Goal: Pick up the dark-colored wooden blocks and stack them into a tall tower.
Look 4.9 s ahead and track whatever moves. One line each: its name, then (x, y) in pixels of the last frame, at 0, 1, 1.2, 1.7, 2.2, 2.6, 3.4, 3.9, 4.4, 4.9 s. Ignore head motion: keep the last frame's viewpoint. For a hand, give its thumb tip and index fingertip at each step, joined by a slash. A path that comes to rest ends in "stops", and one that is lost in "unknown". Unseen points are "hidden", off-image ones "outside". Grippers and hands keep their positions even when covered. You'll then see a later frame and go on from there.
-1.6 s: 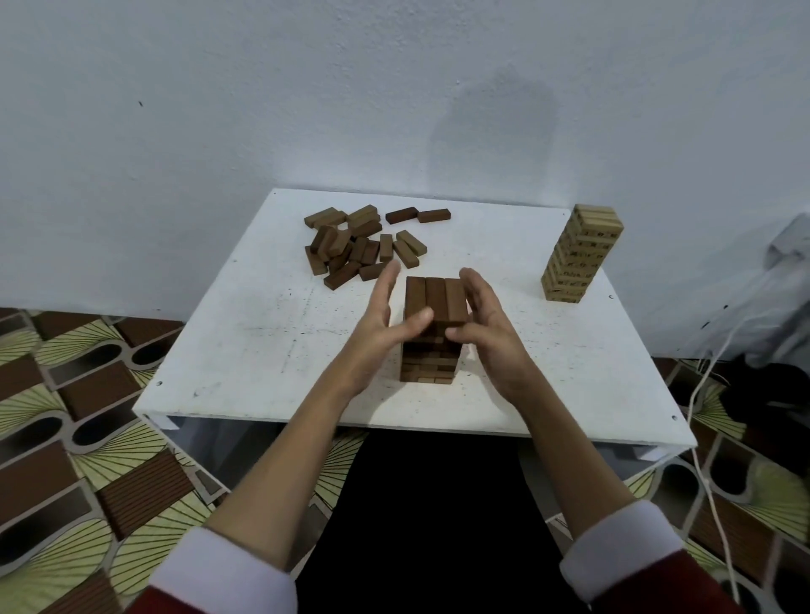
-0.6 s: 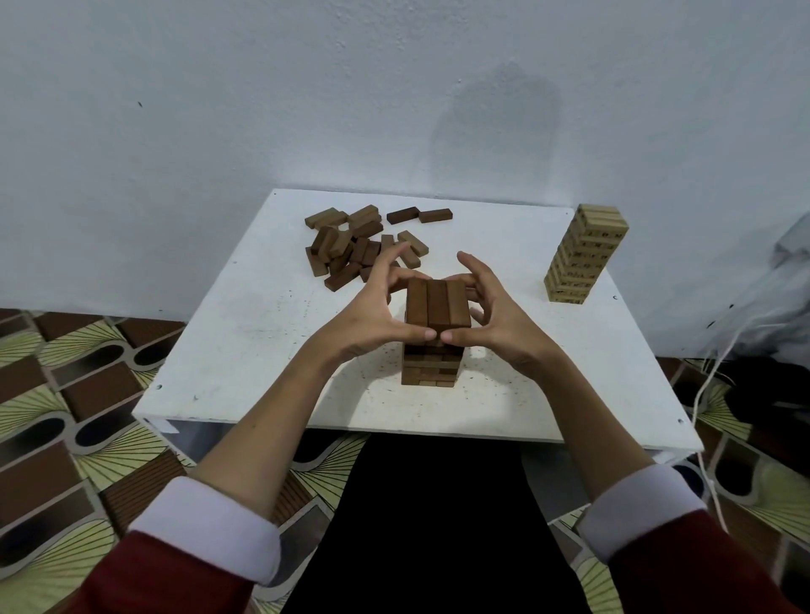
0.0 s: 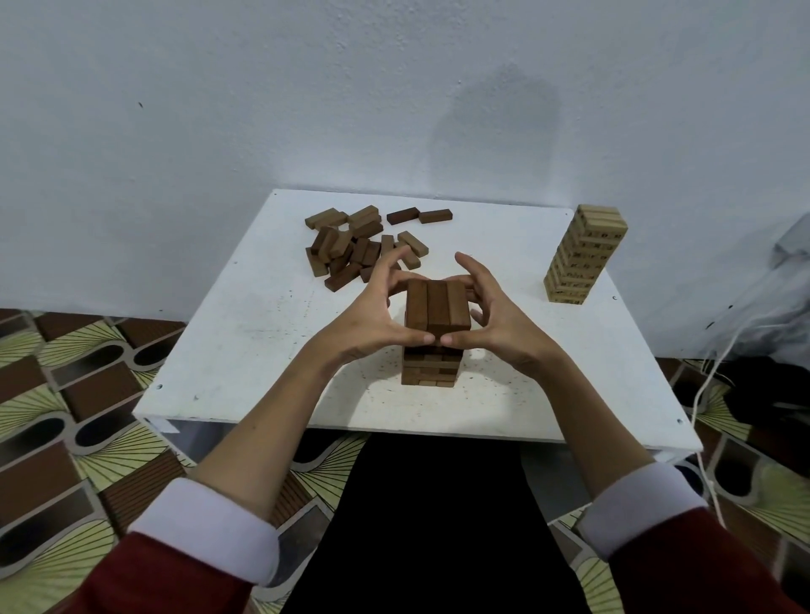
row of three brown wooden blocks: (343, 272) (343, 272) (342, 273) (341, 273) (342, 276) (333, 300) (337, 326) (334, 329) stops
left hand: (431, 343)/(411, 254) (341, 302)/(335, 277) (331, 306)/(331, 311) (332, 299)/(333, 271) (333, 302)/(331, 280) (332, 320)/(332, 313) (334, 350)/(337, 302) (341, 352)/(325, 291) stops
right hand: (435, 343)/(452, 259) (398, 223)/(373, 206) (328, 275)/(317, 256) (339, 292)/(350, 265) (350, 313)/(353, 283) (346, 325)/(333, 312) (371, 350)/(365, 306) (370, 344)/(361, 313) (368, 343)/(358, 315) (363, 338)/(357, 316)

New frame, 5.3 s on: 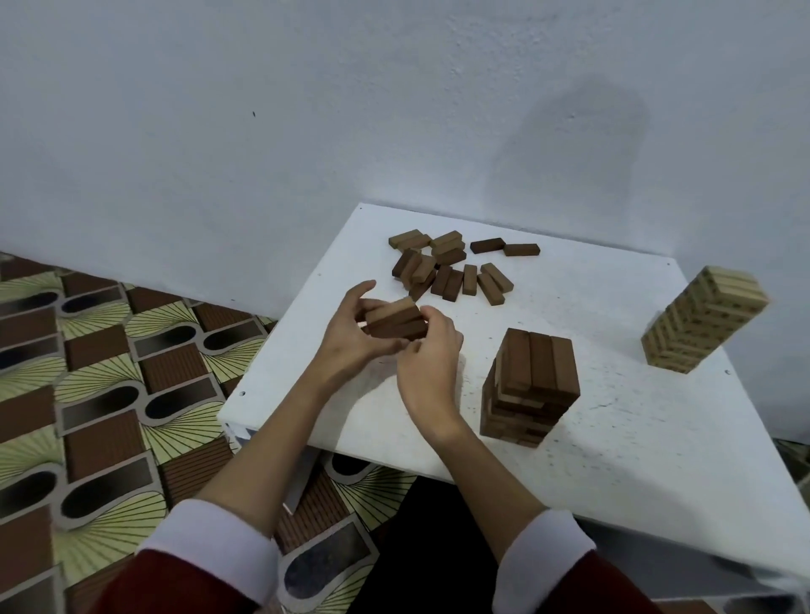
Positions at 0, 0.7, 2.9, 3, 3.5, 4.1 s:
row of three brown wooden blocks: (396, 319) (535, 334) (549, 354) stops
left hand: (405, 343)/(379, 284) (540, 373)/(534, 273) (516, 332)/(522, 323) (534, 344)/(519, 317) (514, 386)/(508, 313) (516, 384)/(508, 313)
right hand: (419, 342)/(416, 302) (547, 373)/(552, 292) (615, 356)/(561, 326) (578, 347)/(553, 327) (542, 394)/(573, 326) (547, 391)/(573, 326)

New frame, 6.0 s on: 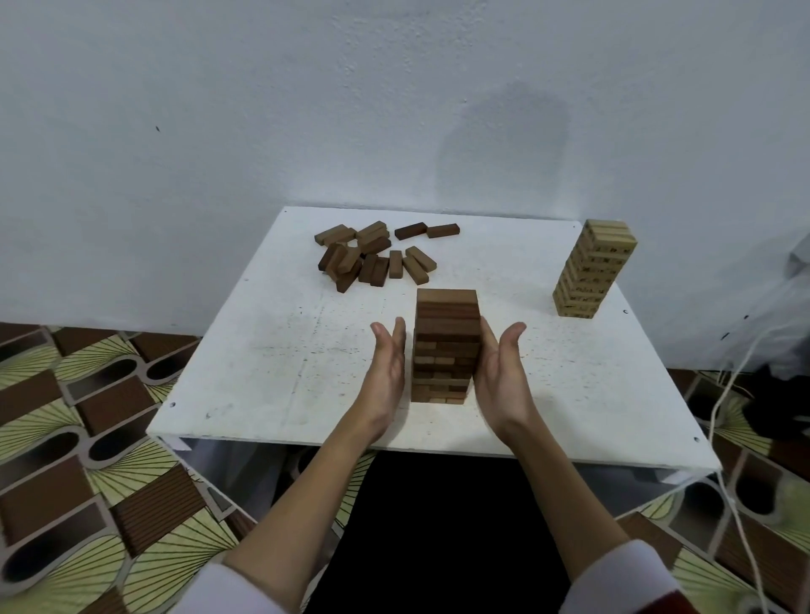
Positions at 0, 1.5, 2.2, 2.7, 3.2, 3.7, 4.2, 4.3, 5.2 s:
row of three brown wooden blocks: hidden hidden hidden hidden (303, 303) (291, 326) (315, 330) (316, 331) (322, 358)
dark reddish-brown wooden block: (410, 230) (410, 230) (401, 239) (393, 266) stops
brown wooden block: (443, 230) (443, 230) (433, 237) (417, 271) (400, 278) stops
tan wooden block: (421, 258) (417, 254) (409, 274) (405, 291) (398, 288) stops
heap of brown wooden blocks: (357, 251) (361, 245) (360, 264) (343, 286) (333, 279) stops
left hand: (389, 316)/(401, 315) (365, 259)/(354, 247) (386, 253)/(380, 227) (342, 267)/(331, 258) (286, 285)/(303, 277) (298, 324)/(300, 315) (313, 344)/(312, 332) (312, 340)/(313, 329) (324, 386)/(319, 356)
right hand: (510, 323)/(469, 316) (426, 257)/(414, 256) (401, 254)/(395, 235) (413, 307)/(409, 266) (410, 233)/(401, 234) (308, 307)/(304, 310) (338, 356)/(338, 337) (344, 353)/(342, 347) (332, 383)/(335, 324)

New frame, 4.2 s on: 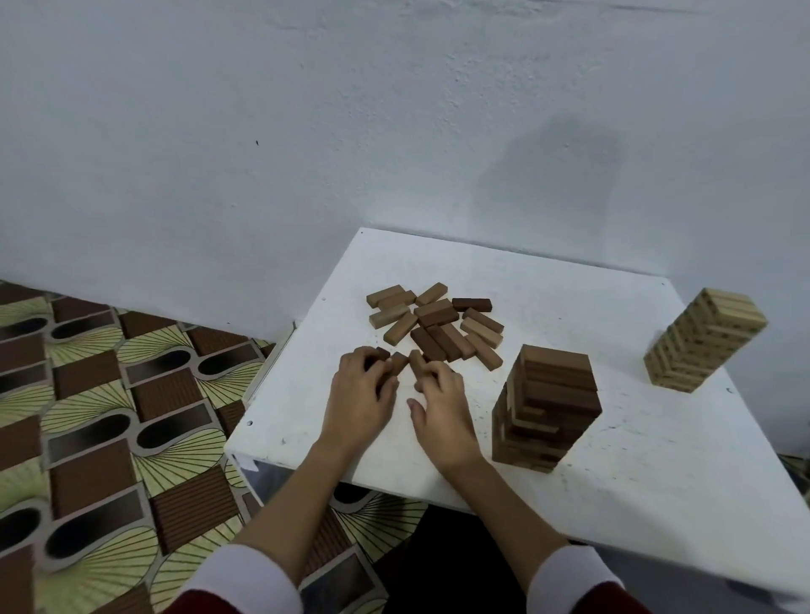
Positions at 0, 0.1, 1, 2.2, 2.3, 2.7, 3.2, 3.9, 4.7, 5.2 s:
row of three brown wooden blocks: (396, 366) (397, 367) (404, 399) (402, 371) (422, 360) (559, 356) (566, 371) stops
left hand: (389, 379)/(389, 366) (390, 375)/(391, 363) (403, 429)/(397, 394) (410, 408)/(397, 370) (430, 398)/(414, 358) (557, 394)/(567, 307) (566, 407)/(563, 309) (565, 409)/(549, 317) (554, 327)/(521, 323) unknown
right hand: (414, 396)/(414, 374) (421, 394)/(418, 386) (408, 425)/(416, 362) (413, 391)/(407, 312) (430, 383)/(421, 297) (560, 399)/(570, 297) (570, 410)/(582, 311) (562, 410)/(583, 316) (650, 351)/(586, 333) unknown

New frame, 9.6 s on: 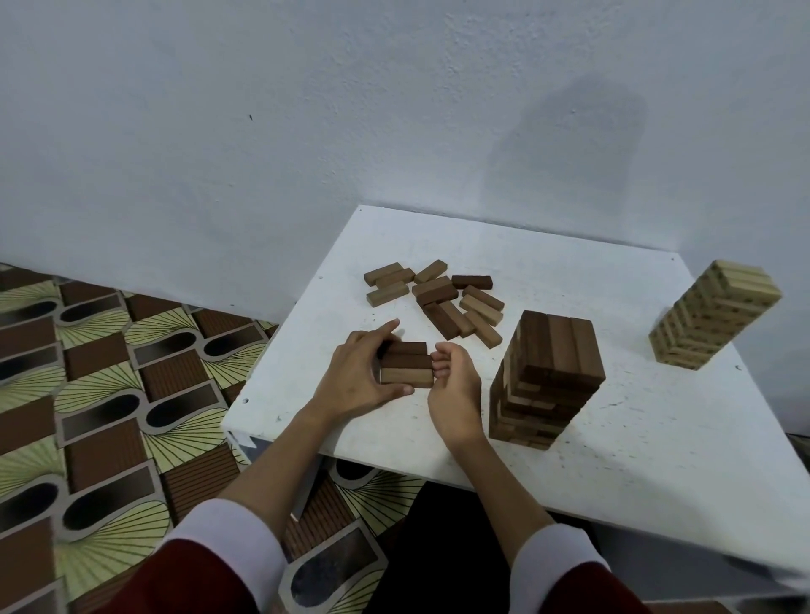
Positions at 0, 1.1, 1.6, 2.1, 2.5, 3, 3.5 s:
row of three brown wooden blocks: (406, 363) (404, 363) (404, 364) (404, 362) (398, 360) (425, 259) (575, 322)
left hand: (417, 386)/(398, 315) (407, 385)/(398, 319) (407, 384)/(399, 320) (408, 384)/(397, 319) (410, 382)/(387, 318) (442, 294)/(391, 211) (582, 358)/(568, 237)
right hand: (448, 378)/(436, 345) (447, 380)/(434, 347) (442, 378)/(433, 345) (441, 378)/(433, 345) (440, 363)/(430, 339) (449, 280)/(454, 227) (586, 366)/(589, 273)

